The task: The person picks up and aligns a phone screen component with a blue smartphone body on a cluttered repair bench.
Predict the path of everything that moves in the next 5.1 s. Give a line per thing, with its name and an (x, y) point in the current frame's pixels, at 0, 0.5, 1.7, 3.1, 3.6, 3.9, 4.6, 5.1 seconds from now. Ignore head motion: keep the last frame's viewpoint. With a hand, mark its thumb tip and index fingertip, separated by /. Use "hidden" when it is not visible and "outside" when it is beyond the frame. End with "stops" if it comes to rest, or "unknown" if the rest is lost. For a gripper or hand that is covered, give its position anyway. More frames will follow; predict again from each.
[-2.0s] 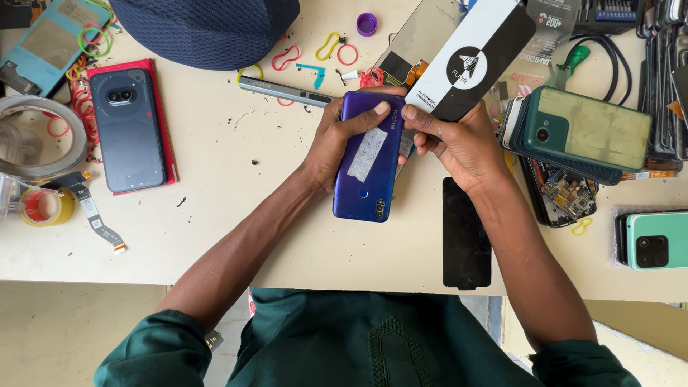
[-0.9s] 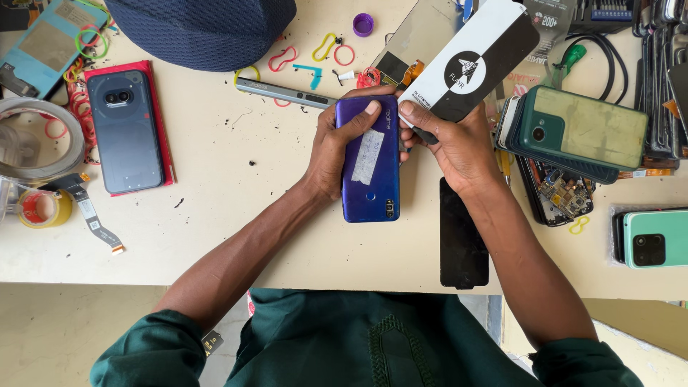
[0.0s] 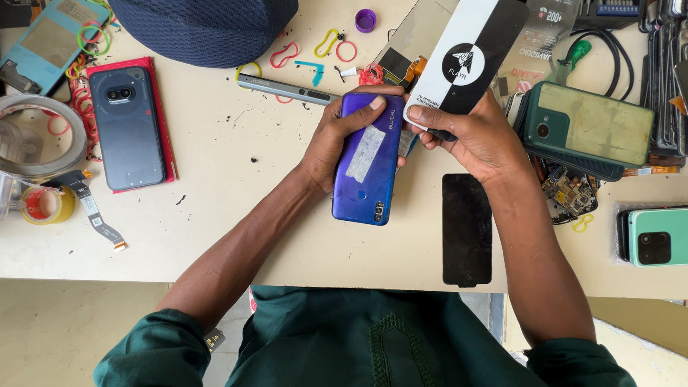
blue-purple smartphone: (368, 158) (369, 153) (375, 127) (371, 103) (368, 99) (365, 100) (370, 104) (375, 131)
black and white FLAYR card: (464, 62) (458, 70) (462, 71) (458, 75) (454, 75) (447, 77) (444, 70) (457, 56)
left hand: (381, 101)/(402, 94) (380, 97)/(396, 87) (385, 108)/(389, 93) (383, 111)/(381, 77) (380, 106)/(377, 72) (379, 106)/(375, 69) (378, 128)/(383, 86) (394, 118)/(400, 104)
right hand: (414, 117)/(423, 93) (404, 121)/(415, 105) (405, 115)/(417, 109) (402, 120)/(408, 104) (400, 127)/(412, 87) (400, 134)/(403, 91) (404, 125)/(411, 123) (410, 111)/(419, 109)

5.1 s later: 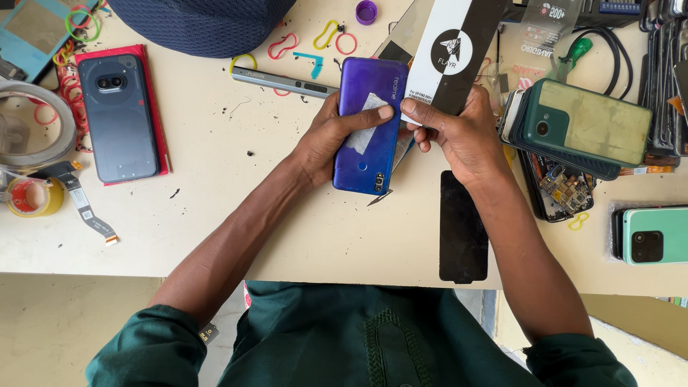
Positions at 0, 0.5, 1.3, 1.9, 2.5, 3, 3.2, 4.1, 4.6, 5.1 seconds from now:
blue-purple smartphone: (370, 126) (365, 139) (355, 155) (358, 156) (357, 158) (360, 164) (358, 163) (362, 167) (357, 167) (365, 165)
black and white FLAYR card: (453, 51) (453, 51) (460, 40) (458, 38) (439, 36) (417, 47) (416, 49) (415, 46) (415, 50) (421, 36)
left hand: (389, 113)/(395, 99) (375, 122)/(387, 67) (294, 53)/(394, 88) (305, 56)/(396, 97) (349, 68)/(405, 108) (373, 86)/(415, 128) (372, 86)/(414, 129) (382, 92)/(417, 142) (381, 91)/(419, 146) (381, 91)/(421, 133)
right hand: (405, 106)/(415, 104) (406, 100)/(413, 99) (410, 95)/(412, 100) (415, 100)/(414, 96) (410, 108)/(415, 106) (410, 126)/(416, 118) (409, 126)/(414, 117) (401, 123)/(409, 117) (399, 123)/(406, 119) (408, 114)/(413, 104)

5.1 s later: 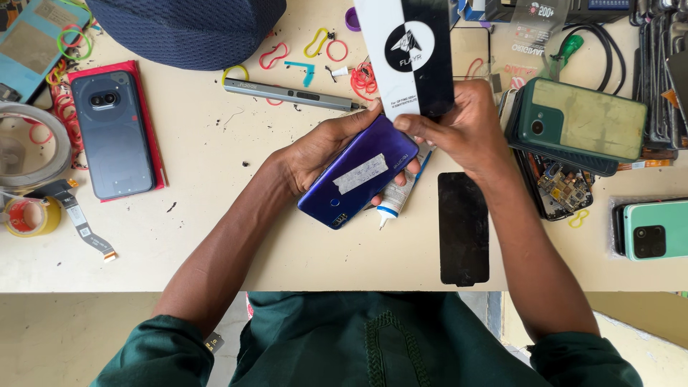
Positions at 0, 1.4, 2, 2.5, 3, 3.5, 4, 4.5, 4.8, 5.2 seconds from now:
blue-purple smartphone: (358, 173) (346, 180) (375, 149) (323, 85) (336, 100) (324, 96) (323, 94) (323, 96) (328, 96) (335, 100)
black and white FLAYR card: (409, 45) (389, 53) (427, 16) (424, 90) (425, 79) (431, 61) (427, 67) (413, 84) (422, 79) (424, 81)
left hand: (371, 100)/(412, 140) (364, 108)/(402, 140) (360, 130)/(386, 116) (333, 93)/(330, 63) (362, 113)/(363, 78) (349, 96)/(352, 78) (351, 102)/(347, 81) (358, 104)/(344, 72) (365, 107)/(357, 81) (368, 105)/(364, 82)
right hand: (399, 121)/(404, 111) (395, 141)/(395, 94) (418, 111)/(419, 83) (367, 139)/(373, 111) (403, 100)/(387, 119) (394, 128)/(392, 117) (384, 132)/(387, 121) (381, 137)/(391, 124) (380, 142)/(380, 115) (385, 146)/(384, 118)

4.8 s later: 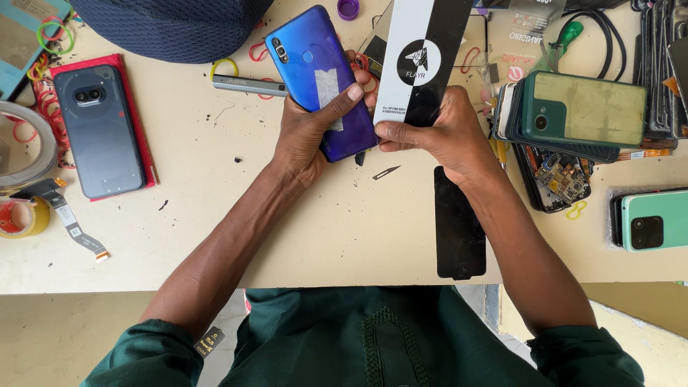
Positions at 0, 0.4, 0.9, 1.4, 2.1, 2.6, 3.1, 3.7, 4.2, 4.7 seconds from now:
black and white FLAYR card: (420, 61) (422, 63) (428, 74) (431, 71) (436, 65) (438, 71) (438, 69) (436, 66) (435, 68) (427, 68)
left hand: (361, 94)/(352, 67) (364, 91)/(360, 68) (369, 94)/(363, 64) (356, 84)/(352, 69) (332, 76)/(330, 58) (344, 77)/(340, 61) (344, 104)/(337, 53) (349, 93)/(342, 52) (351, 95)/(342, 56) (355, 92)/(351, 64)
right hand: (379, 129)/(377, 101) (384, 133)/(382, 104) (387, 141)/(381, 96) (384, 130)/(391, 105) (389, 111)/(394, 92) (382, 122)/(395, 96) (381, 116)/(393, 93) (378, 119)/(390, 93) (374, 123)/(389, 97) (376, 129)/(383, 88)

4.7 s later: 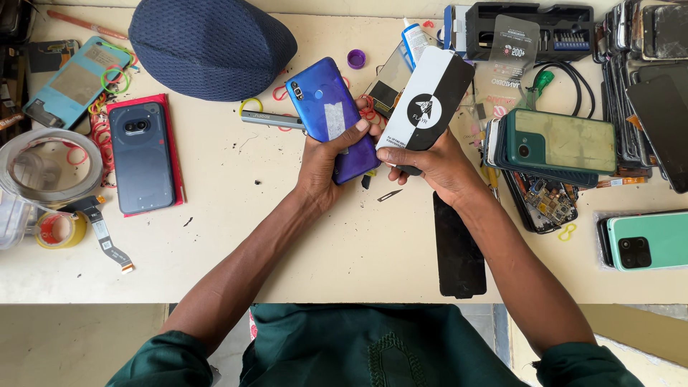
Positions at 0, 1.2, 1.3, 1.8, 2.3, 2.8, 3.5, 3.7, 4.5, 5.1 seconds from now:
blue-purple smartphone: (333, 120) (335, 122) (335, 121) (335, 124) (334, 126) (335, 128) (336, 127) (340, 130) (349, 130) (336, 127)
black and white FLAYR card: (426, 110) (429, 110) (429, 109) (429, 112) (426, 114) (430, 113) (426, 113) (422, 116) (415, 119) (424, 117)
left hand: (367, 124)/(363, 103) (369, 129)/(364, 105) (368, 128)/(363, 106) (369, 130)/(366, 105) (366, 128)/(363, 110) (268, 124)/(358, 103) (338, 113)/(360, 116) (360, 124)/(365, 125) (374, 132)/(372, 126) (357, 120)/(362, 120)
right hand: (383, 156)/(389, 124) (384, 156)/(392, 129) (384, 156)/(390, 130) (383, 156)/(394, 123) (383, 160)/(388, 135) (386, 160)/(388, 138) (383, 164)/(381, 138) (385, 171)/(379, 140) (383, 173)/(384, 141) (380, 164)/(382, 140)

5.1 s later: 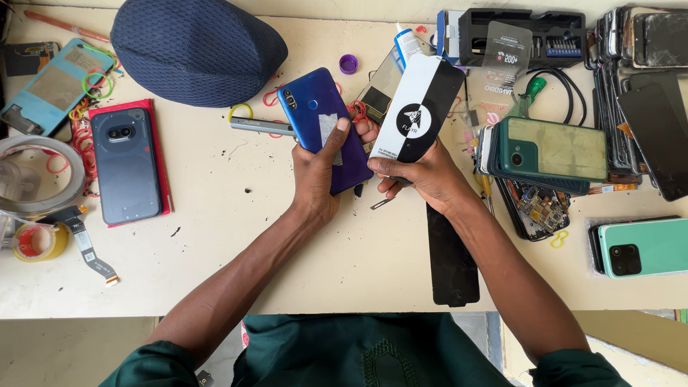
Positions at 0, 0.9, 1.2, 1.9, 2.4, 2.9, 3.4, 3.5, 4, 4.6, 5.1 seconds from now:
blue-purple smartphone: (326, 131) (327, 130) (325, 130) (325, 130) (327, 128) (335, 130) (336, 131) (341, 134) (343, 135) (349, 158) (356, 168)
black and white FLAYR card: (415, 119) (416, 116) (417, 116) (411, 120) (411, 119) (397, 112) (393, 111) (404, 109) (403, 109) (405, 110) (421, 97)
left hand: (347, 124)/(353, 124) (337, 116)/(356, 124) (325, 113)/(346, 118) (334, 113)/(349, 119) (344, 121)/(356, 119) (355, 125)/(358, 127) (359, 130)/(362, 137) (366, 135)/(365, 138) (350, 128)/(352, 110) (366, 138)/(356, 107) (368, 144)/(368, 111)
right hand: (372, 167)/(373, 143) (375, 166)/(375, 140) (376, 162)/(379, 139) (374, 169)/(373, 144) (374, 162)/(378, 151) (377, 162)/(380, 160) (377, 153)/(378, 158) (376, 150)/(377, 155) (377, 154)/(382, 156) (378, 154)/(385, 157) (390, 139)/(392, 144)

